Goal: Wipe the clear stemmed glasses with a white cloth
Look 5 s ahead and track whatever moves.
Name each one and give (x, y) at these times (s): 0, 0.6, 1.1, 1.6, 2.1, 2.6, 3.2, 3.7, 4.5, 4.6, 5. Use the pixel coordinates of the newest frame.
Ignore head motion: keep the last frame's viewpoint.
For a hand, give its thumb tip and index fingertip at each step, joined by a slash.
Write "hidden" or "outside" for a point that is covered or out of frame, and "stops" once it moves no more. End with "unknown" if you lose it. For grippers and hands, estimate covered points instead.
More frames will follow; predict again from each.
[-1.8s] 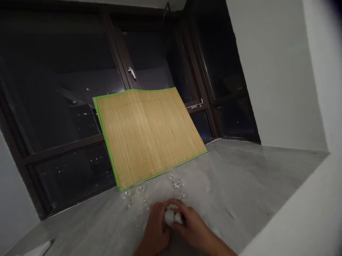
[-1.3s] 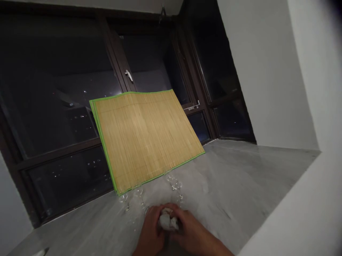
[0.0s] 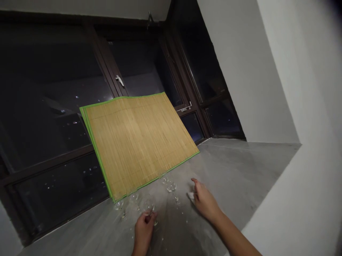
white cloth: (191, 196) (191, 194) (192, 198) (191, 200) (192, 199) (188, 200) (189, 199) (187, 197) (187, 193) (186, 196) (180, 199)
clear stemmed glass: (149, 210) (157, 191) (155, 189) stops
clear stemmed glass: (135, 199) (135, 199) (135, 199) (135, 199) (136, 203) (177, 200) (172, 198) (172, 198) (172, 197) (172, 198) (169, 199)
left hand: (158, 212)/(154, 216) (162, 196)/(161, 201) (152, 197)/(154, 196) (139, 200)/(131, 203) (145, 200)/(141, 199) (179, 206)/(178, 193) (170, 205)/(173, 193) (170, 205)/(172, 192) (172, 204)/(174, 192) (171, 205)/(174, 193) (172, 207)/(174, 194)
right hand: (196, 194)/(191, 179) (198, 198)/(193, 180) (197, 200)/(192, 184) (197, 203)/(193, 184) (199, 203)/(193, 184) (187, 204)/(186, 181) (187, 193)/(192, 175) (187, 196)/(189, 177) (191, 194)/(190, 177) (190, 196)/(188, 179) (182, 212)/(179, 182)

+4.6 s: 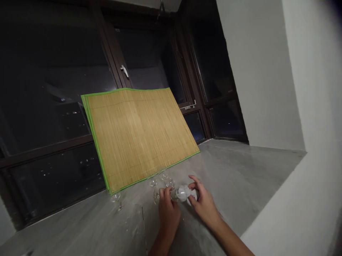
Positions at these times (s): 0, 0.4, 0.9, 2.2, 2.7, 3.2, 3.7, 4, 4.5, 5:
white cloth: (186, 193) (181, 196) (183, 199) (190, 191) (191, 196) (190, 197) (187, 202) (182, 206) (158, 222) (169, 208)
clear stemmed glass: (172, 194) (169, 195) (174, 198) (158, 191) stops
clear stemmed glass: (116, 200) (116, 200) (116, 200) (116, 200) (117, 202) (119, 205) (130, 202) (144, 207) (148, 208) (153, 208)
left hand: (170, 201)/(174, 189) (170, 204)/(174, 191) (173, 204)/(176, 196) (161, 196)/(162, 200) unknown
right hand: (190, 194)/(189, 177) (182, 210)/(181, 178) (183, 201)/(182, 182) (193, 191)/(192, 177) (195, 194)/(192, 179) (194, 196)/(192, 181) (192, 206)/(185, 185) (190, 212)/(179, 194) (163, 231)/(152, 211) (173, 210)/(169, 195)

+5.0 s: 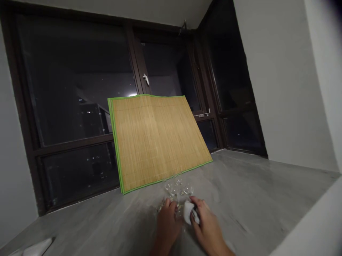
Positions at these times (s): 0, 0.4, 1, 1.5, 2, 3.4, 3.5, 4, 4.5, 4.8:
white cloth: (190, 213) (193, 210) (196, 211) (199, 209) (193, 214) (206, 221) (211, 219) (218, 200) (221, 202) (219, 206)
clear stemmed glass: (174, 210) (175, 207) (177, 207) (181, 207) (179, 210) (191, 213) (189, 213) (182, 206) stops
left hand: (173, 213)/(179, 213) (169, 211)/(175, 205) (174, 212)/(180, 208) (187, 215)/(184, 199) (185, 219)/(183, 205) (195, 221)/(195, 213) (192, 216)/(193, 212) (180, 202)/(183, 202) (180, 216)/(178, 211) (180, 215)/(178, 209)
right hand: (194, 215)/(189, 199) (194, 212)/(196, 196) (199, 216)/(198, 196) (201, 211)/(203, 196) (193, 222)/(194, 195) (204, 223)/(201, 206) (208, 221)/(207, 205) (221, 198)/(222, 188) (224, 199)/(226, 191) (222, 200)/(225, 193)

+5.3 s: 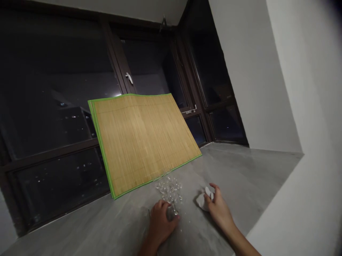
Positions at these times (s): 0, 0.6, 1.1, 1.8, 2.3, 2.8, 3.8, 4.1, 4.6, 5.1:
white cloth: (204, 198) (191, 180) (188, 188) stops
clear stemmed glass: (164, 193) (164, 193) (165, 195) (149, 204) (122, 211) (123, 209) (124, 206) stops
left hand: (178, 217)/(173, 208) (179, 220)/(174, 206) (177, 215)/(174, 207) (167, 222)/(160, 217) (134, 225)/(132, 224) (132, 223)/(131, 220) (164, 242)/(168, 224) (173, 251)/(174, 221) (173, 248)/(174, 218) (174, 245)/(176, 223)
right hand: (207, 194)/(210, 185) (193, 177)/(194, 171) (190, 184)/(188, 177) (190, 185)/(189, 179) stops

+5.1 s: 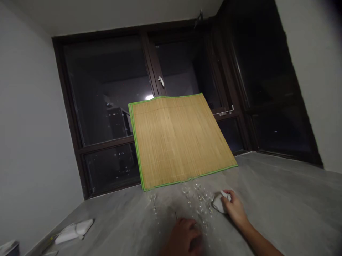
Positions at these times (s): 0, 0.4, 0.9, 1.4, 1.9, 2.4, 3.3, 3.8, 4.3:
clear stemmed glass: (201, 210) (201, 210) (201, 210) (201, 210) (201, 210) (195, 212) (174, 217) (154, 211) (151, 209)
left hand: outside/(206, 234) outside/(210, 233) outside/(209, 233) outside/(208, 235) outside/(208, 231) outside/(206, 231) (181, 232)/(182, 230) (162, 235)/(162, 223) (162, 232)/(158, 218)

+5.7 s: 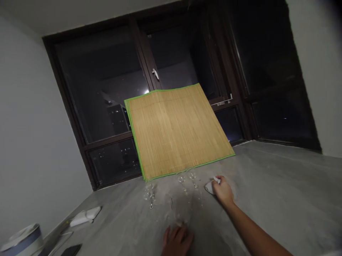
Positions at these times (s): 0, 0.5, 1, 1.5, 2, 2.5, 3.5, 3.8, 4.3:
white cloth: (211, 186) (211, 187) (210, 188) (198, 209) (184, 208) (172, 211) (174, 223) (175, 229) (176, 221)
clear stemmed glass: (182, 181) (182, 181) (182, 181) (181, 182) (169, 184) (157, 187) stops
clear stemmed glass: (153, 198) (150, 209) stops
clear stemmed glass: (192, 178) (192, 178) (192, 178) (192, 178) (192, 178) (192, 178) (172, 192) (162, 199) (160, 195)
left hand: (195, 255)/(194, 234) (155, 237)/(156, 220) (143, 229)/(147, 228) (142, 231)/(141, 220) (143, 231)/(142, 221) (143, 231)/(143, 222) (143, 230)/(142, 221) stops
right hand: (215, 180)/(216, 178) (215, 181)/(216, 179) (212, 179)/(212, 180) (192, 200)/(185, 192) (177, 200)/(172, 195) (168, 203)/(163, 196) unknown

